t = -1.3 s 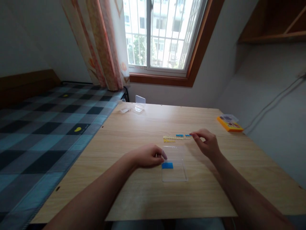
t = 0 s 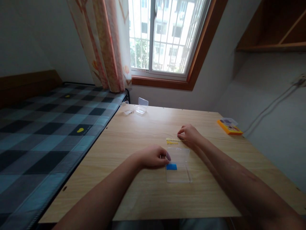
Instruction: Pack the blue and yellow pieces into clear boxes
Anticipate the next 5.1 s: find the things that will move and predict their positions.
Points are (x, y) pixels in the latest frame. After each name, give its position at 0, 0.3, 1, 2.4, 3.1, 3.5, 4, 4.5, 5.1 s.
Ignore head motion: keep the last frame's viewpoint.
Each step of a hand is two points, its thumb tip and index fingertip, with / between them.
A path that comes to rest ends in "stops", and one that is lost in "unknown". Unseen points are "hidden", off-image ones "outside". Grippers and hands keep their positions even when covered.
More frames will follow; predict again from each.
small blue piece: (179, 137) (187, 130) (180, 167) (178, 166) stops
small blue piece: hidden hidden hidden hidden (182, 138) (182, 138) (182, 138) (196, 134) (203, 135)
right hand: (179, 135)/(178, 136) (187, 130)/(187, 131) (183, 168)/(182, 173) (183, 169)/(181, 175) (190, 165)/(186, 167) (195, 138)/(193, 137) (183, 138)/(181, 137) (198, 128)/(196, 131) (204, 135)/(203, 134)

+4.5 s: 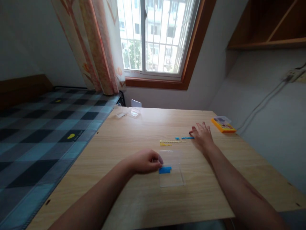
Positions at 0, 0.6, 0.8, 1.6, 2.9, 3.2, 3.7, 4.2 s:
small blue piece: (190, 135) (198, 135) (199, 133) (175, 174) (172, 172) (171, 170) (171, 170) hidden
right hand: (192, 128)/(191, 131) (199, 135)/(198, 134) (200, 131)/(199, 132) (181, 177)/(181, 182) (176, 174)/(179, 179) (177, 170)/(176, 174) (204, 126)/(199, 126) (198, 137)/(196, 137)

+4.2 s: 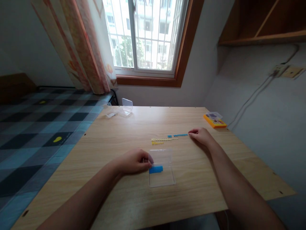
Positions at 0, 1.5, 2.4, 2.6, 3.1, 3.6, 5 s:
small blue piece: (188, 134) (163, 179) (165, 173) stops
right hand: (190, 134)/(188, 134) (169, 179)/(166, 186) (172, 175)/(173, 181) (169, 175)/(172, 179) (172, 172)/(174, 178) (170, 171)/(170, 176) (169, 176)/(172, 180)

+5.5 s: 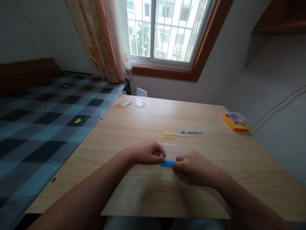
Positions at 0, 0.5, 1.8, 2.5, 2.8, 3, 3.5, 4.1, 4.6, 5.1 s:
left hand: (161, 161)/(164, 160) (161, 161)/(165, 160) (161, 161)/(165, 160) (161, 162)/(165, 160) (161, 161)/(165, 160) (161, 162)/(165, 160) (162, 162)/(165, 160) (162, 162)/(166, 160) (162, 161)/(165, 160) (161, 140)/(160, 149)
right hand: (178, 170)/(181, 175) (179, 170)/(183, 175) (181, 171)/(185, 178) (179, 170)/(182, 176) (178, 171)/(180, 177) (178, 172)/(180, 177) (181, 173)/(186, 180) (180, 170)/(179, 175) (184, 158)/(181, 159) (195, 125)/(189, 124)

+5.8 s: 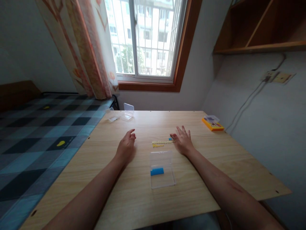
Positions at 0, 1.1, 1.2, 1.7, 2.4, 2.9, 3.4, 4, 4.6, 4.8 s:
small blue piece: (171, 139) (190, 129) (184, 146) (166, 172) (165, 170) (166, 170) (165, 169) stops
left hand: (133, 134)/(135, 130) (139, 138)/(139, 149) (143, 142)/(139, 154) (149, 168)/(138, 170) (157, 192)/(159, 175) (157, 191)/(159, 172) stops
right hand: (173, 135)/(171, 135) (191, 129)/(190, 130) (184, 146)/(185, 147) (171, 174)/(174, 179) (170, 170)/(172, 174) stops

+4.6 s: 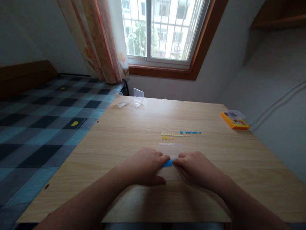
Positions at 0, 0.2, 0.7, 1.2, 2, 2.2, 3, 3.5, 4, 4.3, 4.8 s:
small blue piece: hidden (181, 133) (181, 133) (182, 131) (201, 129) (201, 129) (206, 133) (189, 160) (174, 161) stops
left hand: (162, 184)/(167, 164) (162, 184)/(166, 164) (162, 184)/(166, 164) (164, 184)/(168, 162) (169, 182)/(169, 165) (173, 174)/(171, 160) (174, 178)/(166, 167) (167, 182)/(169, 163) stops
right hand: (180, 167)/(178, 170) (179, 167)/(178, 171) (190, 141)/(187, 144) (187, 130)/(182, 130) (207, 124)/(204, 125) (207, 124)/(203, 125) (208, 134)/(207, 134) (192, 160)/(190, 165) (179, 162)/(178, 169) (178, 162)/(177, 166) (180, 165)/(181, 172)

